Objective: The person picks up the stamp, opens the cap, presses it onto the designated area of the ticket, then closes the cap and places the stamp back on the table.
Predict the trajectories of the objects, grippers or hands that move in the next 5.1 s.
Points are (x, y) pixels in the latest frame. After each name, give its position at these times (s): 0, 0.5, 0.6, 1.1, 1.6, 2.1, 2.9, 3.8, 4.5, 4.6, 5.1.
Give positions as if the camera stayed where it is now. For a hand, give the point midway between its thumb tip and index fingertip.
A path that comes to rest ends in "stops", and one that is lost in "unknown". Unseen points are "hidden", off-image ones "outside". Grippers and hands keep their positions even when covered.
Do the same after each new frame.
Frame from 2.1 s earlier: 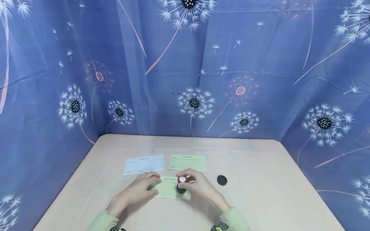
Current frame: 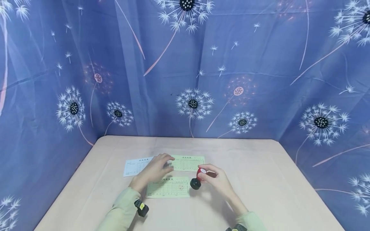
red-handled stamp with black base: (199, 178) (202, 178) (202, 178) (205, 176) (206, 172) (207, 166) (202, 160) (199, 160) stops
right hand: (201, 172) (204, 171) (205, 171) (208, 169) (209, 165) (209, 159) (203, 154) (198, 155) stops

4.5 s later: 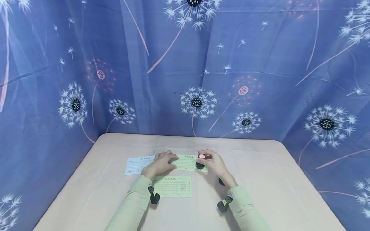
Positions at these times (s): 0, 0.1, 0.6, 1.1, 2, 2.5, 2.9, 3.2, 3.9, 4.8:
left hand: (180, 163) (180, 163) (180, 163) (180, 163) (180, 163) (180, 163) (176, 160) (166, 160) (145, 163) (136, 167)
right hand: (199, 156) (200, 156) (200, 156) (200, 156) (202, 154) (209, 151) (208, 151) (208, 150) (208, 150) (205, 149)

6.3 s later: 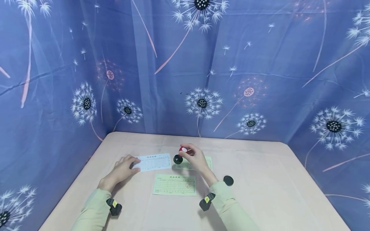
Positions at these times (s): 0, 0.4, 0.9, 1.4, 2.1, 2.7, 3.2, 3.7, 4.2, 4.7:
red-handled stamp with black base: (181, 155) (178, 155) (174, 156) (170, 157) (165, 157) (162, 155) (165, 158) stops
right hand: (182, 149) (179, 149) (174, 150) (170, 152) (164, 151) (162, 150) (163, 153) stops

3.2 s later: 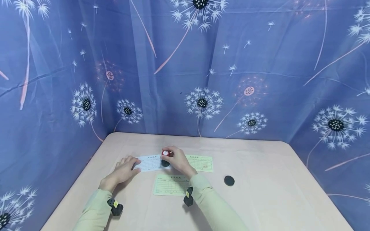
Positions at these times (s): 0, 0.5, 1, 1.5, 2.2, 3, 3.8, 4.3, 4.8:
red-handled stamp with black base: (165, 158) (165, 158) (165, 158) (165, 159) (165, 158) (165, 158) (168, 156) (179, 151) (185, 152)
right hand: (163, 153) (162, 153) (163, 154) (163, 154) (163, 154) (163, 154) (168, 150) (180, 144) (186, 145)

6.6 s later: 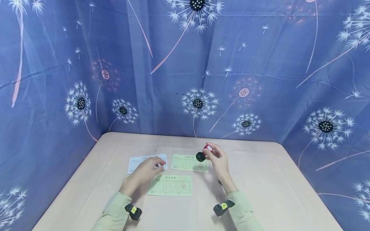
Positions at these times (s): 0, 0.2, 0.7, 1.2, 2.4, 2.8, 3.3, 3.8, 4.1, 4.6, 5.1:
red-handled stamp with black base: (204, 153) (208, 153) (216, 154) (223, 156) (236, 161) stops
round black stamp cap: (220, 182) (220, 182) (220, 182) (220, 182) (220, 182) (220, 182) (225, 180) (224, 179) (225, 179) (224, 179) (223, 175)
left hand: (167, 166) (174, 167) (186, 169) (198, 172) (217, 174) (221, 176) (227, 179) (228, 179) (227, 180) (226, 181) (225, 177)
right hand: (208, 147) (212, 147) (221, 148) (228, 150) (242, 155) stops

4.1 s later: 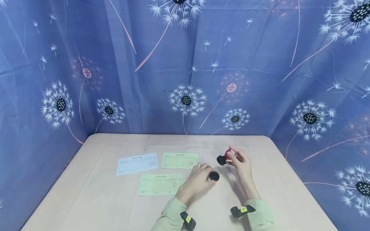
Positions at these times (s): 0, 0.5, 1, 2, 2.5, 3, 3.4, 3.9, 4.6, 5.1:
red-handled stamp with black base: (225, 157) (227, 157) (227, 157) (223, 156) (222, 156) (221, 156) (219, 156) stops
round black stamp cap: (214, 176) (214, 176) (212, 172) (209, 163) (209, 162) stops
left hand: (217, 176) (216, 177) (215, 173) (211, 163) (211, 162) stops
right hand: (231, 150) (233, 150) (234, 150) (230, 150) (230, 150) (228, 150) (226, 151) stops

